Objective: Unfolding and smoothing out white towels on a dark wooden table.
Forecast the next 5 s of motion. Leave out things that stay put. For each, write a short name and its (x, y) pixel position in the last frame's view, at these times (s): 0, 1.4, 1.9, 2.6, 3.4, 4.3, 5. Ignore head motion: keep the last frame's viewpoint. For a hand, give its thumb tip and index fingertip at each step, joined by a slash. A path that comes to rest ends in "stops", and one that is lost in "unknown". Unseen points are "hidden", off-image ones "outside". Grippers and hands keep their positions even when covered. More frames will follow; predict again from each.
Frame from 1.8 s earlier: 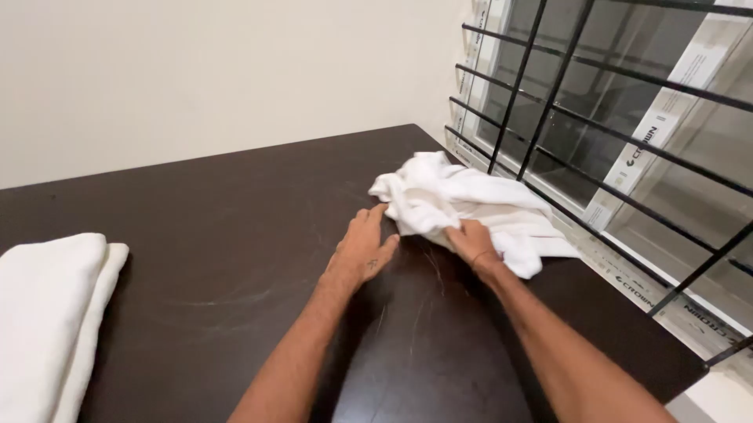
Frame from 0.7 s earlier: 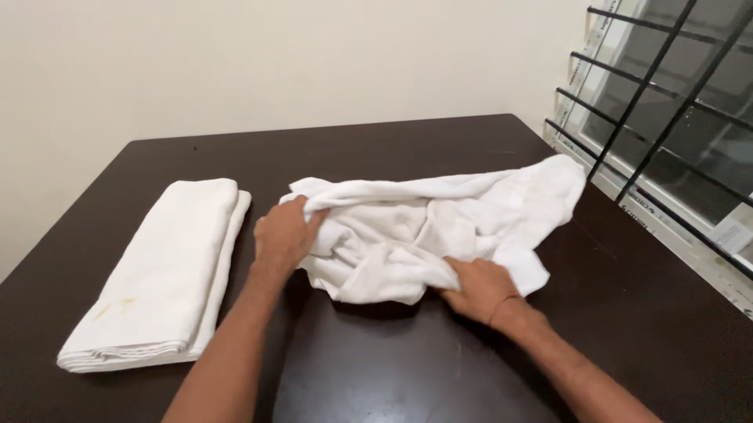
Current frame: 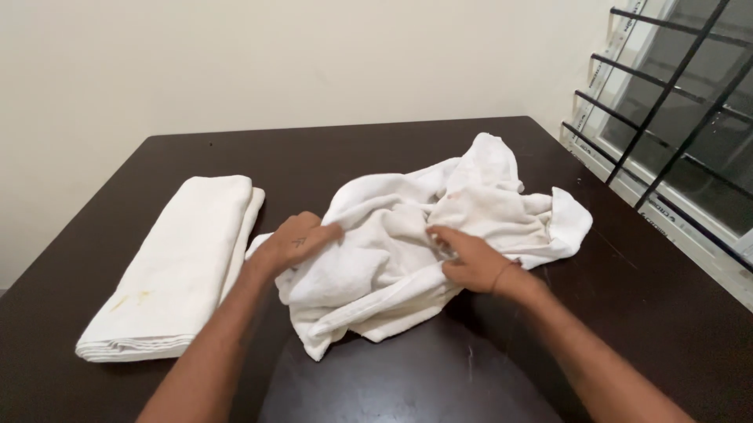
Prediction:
large stained white towel: (418, 235) (410, 231) (423, 229) (438, 223) (433, 214) (418, 241) (422, 233)
left hand: (338, 233)/(327, 243) (276, 234)/(256, 204) (366, 257)/(349, 242) (308, 266)/(296, 256) (293, 263)/(286, 233) (363, 256)/(360, 233) (365, 251)/(339, 252)
right hand: (447, 265)/(431, 230) (415, 252)/(426, 221) (448, 238)/(458, 234) (522, 207)/(528, 204) (470, 246)/(485, 214) (450, 244)/(456, 214) (450, 262)/(438, 249)

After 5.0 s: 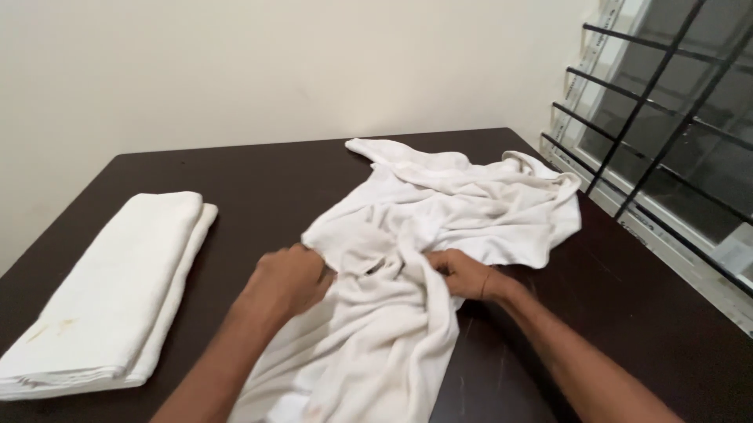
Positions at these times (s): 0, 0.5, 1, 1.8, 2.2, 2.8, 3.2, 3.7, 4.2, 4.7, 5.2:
large stained white towel: (394, 258) (423, 260) (415, 231) (396, 229) (388, 224) (395, 221) (396, 211) (398, 212) (398, 208) (387, 203) (387, 206)
left hand: (335, 280)/(308, 281) (352, 263)/(315, 224) (345, 227)/(307, 245) (330, 222)/(291, 214) (326, 213)/(314, 209) (333, 184)/(308, 160) (329, 189)/(316, 174) (298, 197)/(288, 209) (334, 206)/(311, 219) (317, 190)/(296, 185) (337, 200)/(303, 184)
right hand: (424, 287)/(412, 274) (506, 260)/(491, 229) (445, 225)/(436, 201) (448, 220)/(458, 221) (422, 176)/(429, 178) (470, 162)/(492, 159) (432, 166)/(444, 156) (461, 166)/(489, 161) (456, 151)/(470, 155) (425, 176)/(441, 158) (431, 195)/(453, 172)

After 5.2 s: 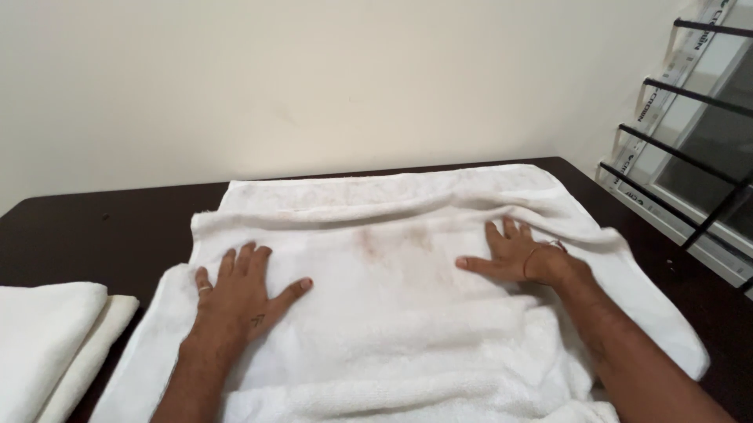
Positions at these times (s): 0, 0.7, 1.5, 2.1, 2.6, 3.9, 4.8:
large stained white towel: (394, 294) (392, 303) (385, 358) (401, 419) outside outside outside
left hand: (311, 293)/(261, 259) (314, 330)/(275, 273) (304, 392)/(256, 343) outside outside outside outside
right hand: (464, 273)/(494, 231) (469, 292)/(504, 235) (546, 320)/(540, 297) (577, 364)/(593, 322) (650, 359)/(654, 339) outside outside

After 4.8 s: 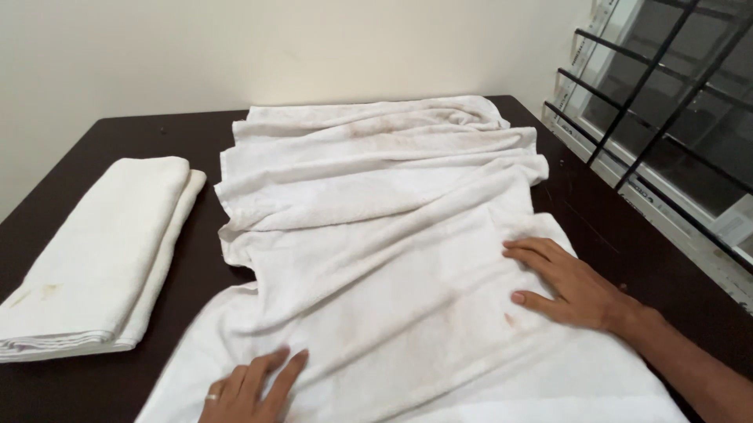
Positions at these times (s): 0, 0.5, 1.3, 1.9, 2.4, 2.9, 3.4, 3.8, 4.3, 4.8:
large stained white towel: (382, 258) (384, 247) (370, 234) (369, 218) (362, 213) (362, 193) (359, 184) (364, 175) (360, 189) (365, 197)
left hand: (286, 386)/(294, 349) (293, 255)/(265, 234) (243, 273)/(197, 252) (183, 267)/(184, 253) (293, 263)/(266, 226) (312, 215)/(284, 196) (312, 180)/(281, 163) (312, 161)/(282, 146) (298, 180)/(279, 169) (327, 209)/(306, 193)
right hand: (513, 295)/(504, 249) (439, 239)/(446, 222) (452, 247)/(478, 267) (449, 242)/(472, 245) (410, 232)/(427, 205) (408, 200)/(427, 173) (414, 158)/(422, 145) (427, 136)/(439, 148) (434, 163)/(445, 154) (478, 183)/(502, 171)

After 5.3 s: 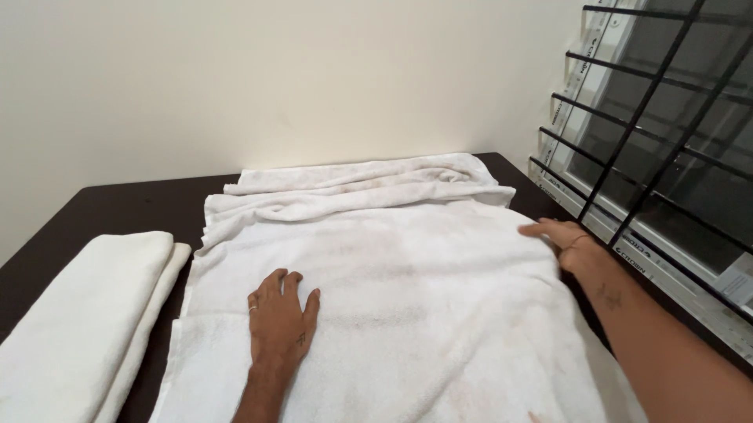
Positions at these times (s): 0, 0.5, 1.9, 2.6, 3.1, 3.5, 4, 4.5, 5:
large stained white towel: (382, 276) (373, 274) (373, 258) (373, 257) (374, 261) (368, 264) (376, 265) (377, 255) (372, 263)
left hand: (315, 293)/(295, 278) (321, 298)/(298, 277) (321, 298)/(296, 275) (322, 301)/(296, 277) (342, 290)/(298, 271) (325, 282)/(288, 255) (321, 307)/(293, 278) (312, 273)/(289, 244) (249, 269)/(237, 261)
right hand: (520, 231)/(536, 220) (524, 235)/(538, 225) (504, 228)/(513, 211) (458, 239)/(481, 242) (453, 239)/(459, 216) (454, 263)/(464, 250) (450, 270)/(463, 241) (446, 256)/(454, 231) (463, 251)/(470, 242)

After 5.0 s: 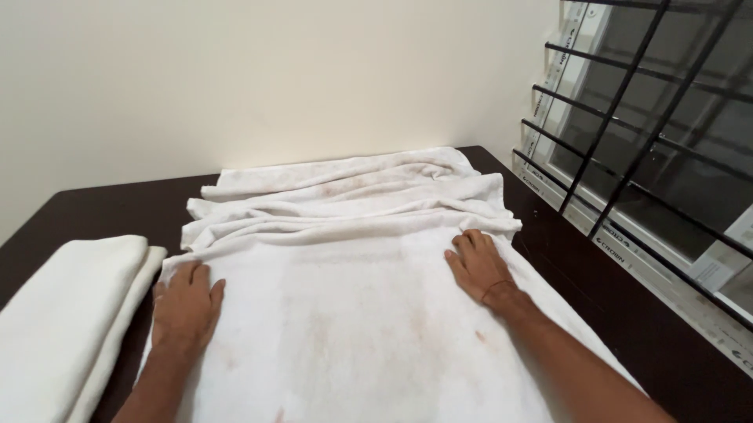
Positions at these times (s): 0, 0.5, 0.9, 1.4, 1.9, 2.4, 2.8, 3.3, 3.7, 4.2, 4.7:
large stained white towel: (353, 270) (360, 285) (356, 281) (361, 278) (371, 285) (375, 285) (374, 282) (374, 287) (371, 286) (365, 277) (369, 283)
left hand: (222, 281)/(210, 272) (310, 323)/(275, 296) (302, 327)/(269, 298) (302, 330)/(270, 303) (302, 332)/(272, 305) (301, 332)/(272, 304) (298, 332)/(270, 304) (299, 333)/(271, 306) (299, 341)/(270, 312) (302, 348)/(274, 315) (308, 354)/(277, 319)
right hand: (447, 254)/(455, 244) (456, 274)/(474, 254) (509, 268)/(524, 260) (515, 261)/(517, 254) (544, 255)/(555, 232) (555, 263)/(579, 254) (589, 281)/(595, 276) (640, 362)/(659, 322) (566, 275)/(571, 257) (510, 250)/(526, 251) (493, 270)/(516, 252)

